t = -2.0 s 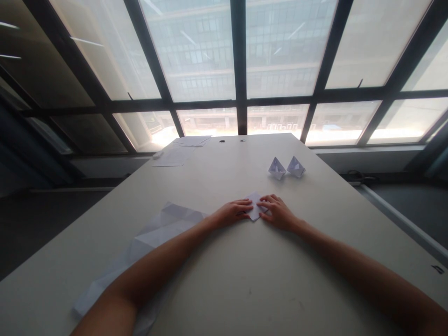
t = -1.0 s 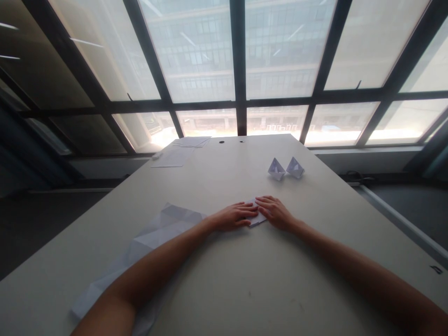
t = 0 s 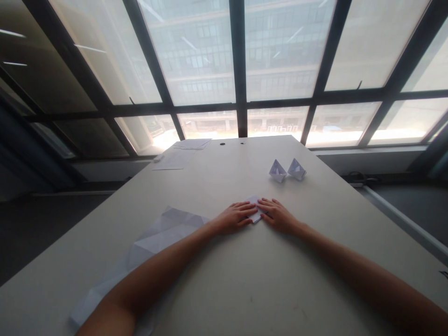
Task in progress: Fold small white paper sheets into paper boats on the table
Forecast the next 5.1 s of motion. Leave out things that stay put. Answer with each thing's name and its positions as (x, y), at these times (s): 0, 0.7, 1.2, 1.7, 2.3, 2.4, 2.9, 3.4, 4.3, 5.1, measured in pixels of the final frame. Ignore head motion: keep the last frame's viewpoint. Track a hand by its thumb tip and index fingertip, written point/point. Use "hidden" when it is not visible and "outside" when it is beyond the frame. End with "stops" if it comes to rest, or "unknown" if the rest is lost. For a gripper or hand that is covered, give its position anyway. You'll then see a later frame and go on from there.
left hand: (253, 222)/(260, 210) (252, 223)/(259, 211) (252, 224)/(259, 211) (252, 224)/(259, 212) (252, 225)/(258, 214) (252, 225)/(258, 215) (251, 222)/(251, 216) (248, 213)/(249, 215) (243, 207)/(247, 201) (252, 225)/(258, 206)
right hand: (262, 215)/(254, 204) (262, 215)/(254, 205) (262, 216)/(253, 206) (262, 217)/(253, 205) (264, 217)/(254, 205) (264, 217)/(256, 205) (268, 218)/(256, 211) (266, 215)/(258, 212) (266, 207)/(263, 202) (258, 221)/(252, 204)

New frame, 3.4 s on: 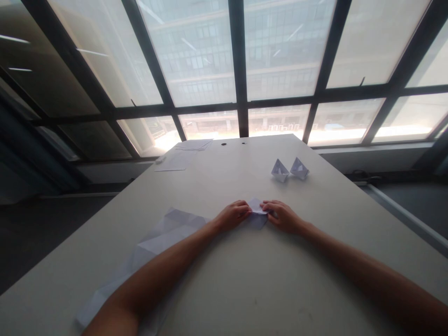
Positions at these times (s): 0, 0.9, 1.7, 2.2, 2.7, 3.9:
left hand: (251, 213)/(252, 216) (246, 208)/(250, 201) (255, 226)/(261, 206) (252, 220)/(251, 201) (254, 224)/(260, 206) (254, 222)/(258, 204)
right hand: (269, 216)/(261, 212) (269, 207)/(266, 203) (261, 222)/(255, 204) (262, 216)/(262, 201) (262, 217)/(260, 201) (267, 208)/(264, 208)

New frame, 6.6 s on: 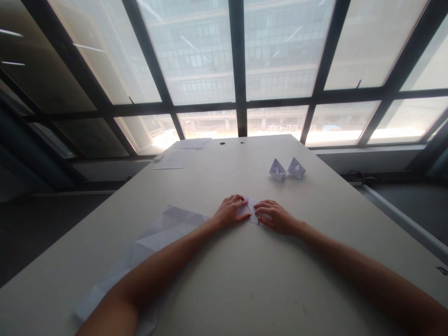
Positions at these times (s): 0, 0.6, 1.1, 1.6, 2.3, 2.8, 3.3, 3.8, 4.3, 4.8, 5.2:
white folded paper boat: (249, 210) (254, 213) (255, 214) (258, 209) (259, 206) (258, 201) (257, 203) (256, 205) (257, 204) (254, 202) (252, 204)
left hand: (250, 214)/(250, 203) (250, 219)/(257, 212) (250, 221)/(256, 205) (248, 211)/(249, 204) (250, 210)/(248, 206) (246, 201)/(245, 202) (246, 206)/(248, 207) (248, 211)/(250, 212) (247, 206)/(247, 210) (245, 206)/(243, 207) (243, 204)/(240, 203)
right hand: (259, 219)/(254, 217) (260, 215)/(255, 215) (262, 212)/(258, 206) (264, 209)/(269, 202) (263, 204)/(268, 204) (266, 199)/(266, 202) (268, 206)/(264, 208) (265, 212)/(263, 212) (267, 204)/(264, 199) (267, 205)/(264, 202) (265, 207)/(262, 207)

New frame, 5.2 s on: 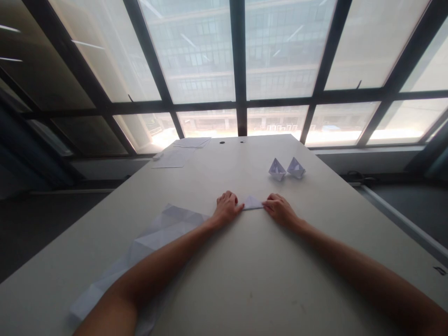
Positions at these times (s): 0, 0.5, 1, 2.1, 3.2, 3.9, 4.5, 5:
left hand: (243, 204)/(240, 202) (251, 220)/(258, 203) (251, 219)/(255, 202) (250, 214)/(256, 211) (248, 211)/(253, 208) (245, 209)/(251, 205) (250, 213)/(248, 205) (250, 210)/(245, 209)
right hand: (265, 207)/(262, 207) (257, 215)/(252, 202) (255, 219)/(254, 202) (258, 215)/(256, 202) (253, 226)/(250, 207) (263, 208)/(262, 202) (262, 213)/(258, 208) (261, 212)/(256, 207)

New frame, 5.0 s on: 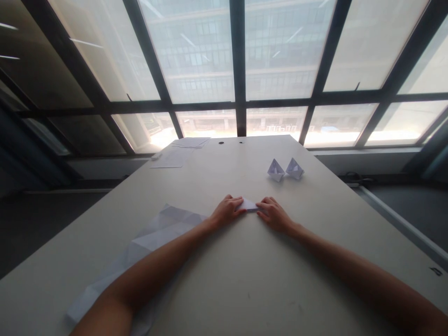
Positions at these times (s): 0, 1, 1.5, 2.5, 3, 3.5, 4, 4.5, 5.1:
left hand: (248, 210)/(244, 209) (248, 207)/(254, 203) (248, 210)/(254, 209) (250, 215)/(254, 202) (248, 214)/(253, 209) (248, 214)/(253, 209) (250, 218)/(251, 202) (251, 222)/(253, 204) (250, 219)/(249, 194)
right hand: (259, 213)/(254, 207) (261, 207)/(254, 206) (257, 217)/(250, 207) (255, 221)/(249, 221) (257, 225)/(250, 224) (259, 214)/(254, 213) (256, 217)/(255, 207) (254, 220)/(256, 208) (256, 212)/(257, 206)

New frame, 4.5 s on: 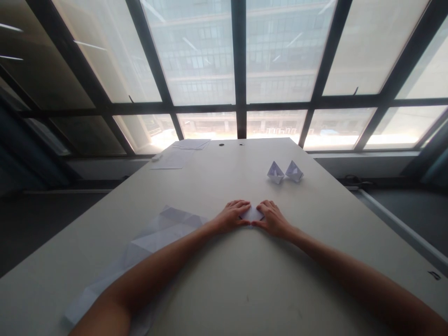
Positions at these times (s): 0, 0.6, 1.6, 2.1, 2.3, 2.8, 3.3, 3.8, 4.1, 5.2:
white folded paper boat: (252, 215) (252, 216) (252, 223) (251, 210) (251, 204) (251, 198) (251, 200) (254, 216) (257, 214) (256, 218)
left hand: (251, 224)/(252, 206) (249, 222)/(249, 196) (250, 211)/(237, 219) (243, 200)/(239, 212) (239, 196)/(239, 205) (234, 191)/(232, 196) (241, 199)/(236, 193) (250, 212)/(249, 204) (256, 212)/(255, 214) (256, 210)/(254, 218)
right hand: (253, 222)/(256, 211) (256, 215)/(256, 208) (254, 213)/(262, 220) (260, 204)/(263, 212) (263, 201)/(265, 208) (268, 197)/(268, 199) (265, 201)/(268, 204) (255, 215)/(257, 219) (255, 211)/(261, 218) (255, 213)/(262, 222)

